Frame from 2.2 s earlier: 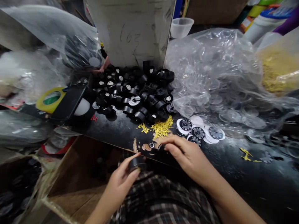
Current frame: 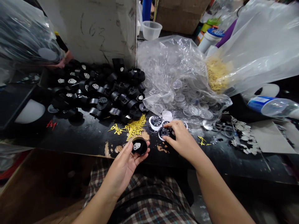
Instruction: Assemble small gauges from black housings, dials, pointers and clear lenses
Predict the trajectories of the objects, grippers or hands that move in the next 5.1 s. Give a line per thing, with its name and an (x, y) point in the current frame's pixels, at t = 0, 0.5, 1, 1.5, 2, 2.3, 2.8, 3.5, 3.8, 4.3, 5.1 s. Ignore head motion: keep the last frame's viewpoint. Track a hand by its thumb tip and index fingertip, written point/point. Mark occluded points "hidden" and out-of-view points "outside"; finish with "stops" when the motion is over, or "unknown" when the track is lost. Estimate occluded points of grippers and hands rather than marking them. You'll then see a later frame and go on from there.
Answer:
black round gauge housing: (139, 146) (138, 145) (141, 148) (137, 154) (120, 144) (119, 144) (118, 143) (124, 130) (120, 136) (121, 146) (135, 140)
black printed dial: (164, 133) (140, 147) (143, 150) (137, 156) (119, 144) (118, 144) (118, 143) (126, 131) (121, 136) (121, 146) (134, 140)
left hand: (132, 141)/(142, 139) (136, 143)/(140, 136) (141, 149)/(145, 139) (138, 156)/(139, 145) (118, 144)/(121, 137) (117, 143)/(120, 136) (118, 143)/(120, 136) (125, 129)/(127, 124) (121, 136)/(122, 131) (121, 145)/(124, 139) (134, 142)/(134, 133)
right hand: (165, 136)/(163, 128) (147, 141)/(144, 141) (146, 143)/(147, 144) (145, 149)/(143, 147) (143, 134)/(143, 137) (142, 138)/(142, 140) (138, 135)/(138, 137) (221, 139)/(217, 141) (173, 141)/(170, 142) (141, 140)/(141, 143) (141, 145)/(140, 149)

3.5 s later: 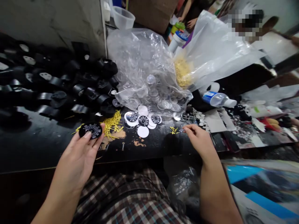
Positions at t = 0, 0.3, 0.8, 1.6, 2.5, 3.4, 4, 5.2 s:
black round gauge housing: (91, 131) (85, 139) (88, 150) (106, 141) (107, 147) (110, 141) (111, 137) (30, 202)
black printed dial: (92, 131) (86, 139) (90, 150) (107, 140) hidden (110, 141) (113, 137) hidden
yellow pointer: hidden hidden hidden (107, 145) (109, 152) (112, 143) (113, 138) hidden
left hand: (93, 129)/(94, 124) (87, 139)/(89, 133) (87, 149)/(93, 141) (105, 143)/(105, 133) (109, 152)/(110, 144) (108, 145)/(111, 137) (107, 140)/(110, 130) (41, 199)/(42, 183)
right hand: (186, 128)/(184, 130) (148, 135)/(145, 137) (115, 140)/(115, 142) (112, 144)/(112, 149) (114, 149)/(117, 156) (116, 142)/(114, 146) (149, 107)/(149, 105) (103, 141)/(102, 146)

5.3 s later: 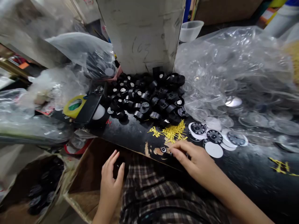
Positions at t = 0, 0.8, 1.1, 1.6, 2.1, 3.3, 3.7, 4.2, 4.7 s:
black round gauge housing: hidden (146, 130) (166, 143) (171, 146) (173, 146) (182, 148) (179, 158) (172, 147) (175, 143)
black printed dial: (214, 136) (217, 132) (219, 132) (215, 137) (221, 138) (186, 148) (182, 158) (173, 147) (175, 143)
left hand: (124, 163)/(122, 152) (145, 130)/(141, 124) (163, 143)/(165, 137) (165, 141)/(172, 139) (166, 142)/(172, 141) (182, 150)/(181, 138) (181, 160)/(180, 149) (170, 147)/(172, 140) (174, 144)/(172, 135)
right hand: (172, 148)/(170, 153) (215, 138)/(217, 128) (215, 135)/(217, 127) (216, 136)/(219, 134) (223, 134)/(224, 133) (187, 145)/(193, 148) (189, 155)/(186, 151) (183, 144)/(182, 144) (182, 148)/(182, 153)

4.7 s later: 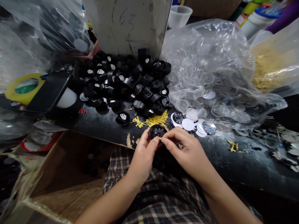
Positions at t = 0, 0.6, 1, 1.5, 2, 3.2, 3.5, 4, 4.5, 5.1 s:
black round gauge housing: (157, 134) (159, 137) (158, 136) (161, 136) (164, 134) (168, 146) (172, 163) (177, 188) (179, 187) (177, 183)
black printed dial: (158, 133) (159, 134) (160, 135) (162, 136) (165, 135) (170, 156) (172, 163) (177, 188) (179, 187) (177, 183)
yellow pointer: (159, 138) (161, 143) (160, 138) (163, 136) (165, 135) (170, 155) (172, 162) (177, 186) (178, 185) (177, 181)
clear round lens: hidden hidden hidden hidden (202, 111) (169, 147) (172, 163) (177, 188) (179, 187) (177, 183)
left hand: (156, 135)/(155, 126) (162, 142)/(161, 137) (162, 141)/(162, 131) (162, 140)/(161, 131) (161, 136)/(161, 127) (174, 150)/(175, 135) (169, 159)/(173, 144) (167, 176)/(182, 180) (168, 175)/(183, 179) (167, 171)/(181, 174)
right hand: (164, 138)/(164, 143) (167, 142)/(169, 150) (166, 142)/(166, 145) (168, 138)/(167, 142) (202, 111)/(205, 108) (172, 129)/(172, 141) (171, 138)/(173, 152) (176, 156)/(173, 169) (179, 158)/(174, 168) (183, 182)/(183, 193)

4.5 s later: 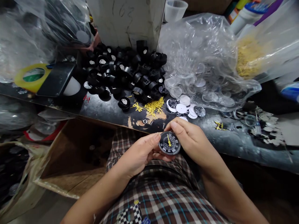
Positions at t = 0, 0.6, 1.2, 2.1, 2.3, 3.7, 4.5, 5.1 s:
black round gauge housing: (170, 143) (169, 142) (145, 128) (165, 137) (176, 143) hidden hidden (177, 150)
black printed dial: (170, 143) (169, 142) (145, 128) (165, 137) (176, 143) hidden hidden (177, 150)
yellow pointer: (169, 142) (169, 140) (145, 127) (164, 136) (176, 143) hidden hidden (177, 150)
clear round lens: (170, 143) (169, 142) (145, 128) (165, 137) (176, 143) hidden hidden (232, 145)
left hand: (161, 134)/(174, 139) (161, 133)/(172, 137) (141, 123)/(150, 126) (159, 132)/(165, 130) (172, 143)/(171, 134) unknown
right hand: (170, 123)/(167, 133) (175, 147)/(175, 158) (160, 146)/(156, 142) (189, 138)/(185, 124) (181, 162)/(181, 132) unknown

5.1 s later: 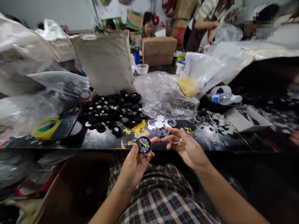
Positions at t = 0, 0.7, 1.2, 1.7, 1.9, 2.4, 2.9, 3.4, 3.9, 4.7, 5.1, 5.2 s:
black round gauge housing: (143, 145) (170, 146) (168, 132) (164, 131) (164, 127) (165, 124) (165, 124) (165, 125) (151, 131) hidden hidden hidden
black printed dial: (143, 145) (170, 146) (169, 132) (165, 131) (165, 126) (165, 124) (166, 124) (165, 126) hidden hidden hidden hidden
yellow pointer: (143, 145) (169, 146) hidden hidden hidden (165, 124) (166, 124) (165, 126) hidden hidden hidden hidden
clear round lens: hidden hidden hidden (174, 110) (174, 108) (166, 108) (168, 112) (168, 118) (151, 131) hidden hidden hidden
black round gauge housing: (117, 131) (117, 131) (117, 131) (117, 131) (117, 131) (117, 131) (117, 131) (117, 131) (117, 131) (117, 131) (116, 131) (125, 133)
left hand: (136, 140)/(147, 136) (172, 144)/(171, 143) (171, 128)/(169, 129) (164, 128)/(164, 128) (164, 124)/(165, 124) (161, 123)/(165, 120) (161, 123)/(165, 120) (160, 124)/(165, 122) (152, 131)/(151, 126) (113, 148)/(108, 140) (119, 127)/(115, 126) (125, 129)/(122, 129)
right hand: (180, 129)/(166, 130) (207, 171)/(209, 177) (184, 110)/(181, 112) (175, 108)/(171, 106) (176, 104)/(173, 104) (169, 105)/(165, 105) (170, 109)/(166, 108) (171, 115)/(167, 114) (151, 124)/(150, 128) (139, 136)/(140, 141) (157, 137)/(156, 138) (162, 133)/(163, 129)

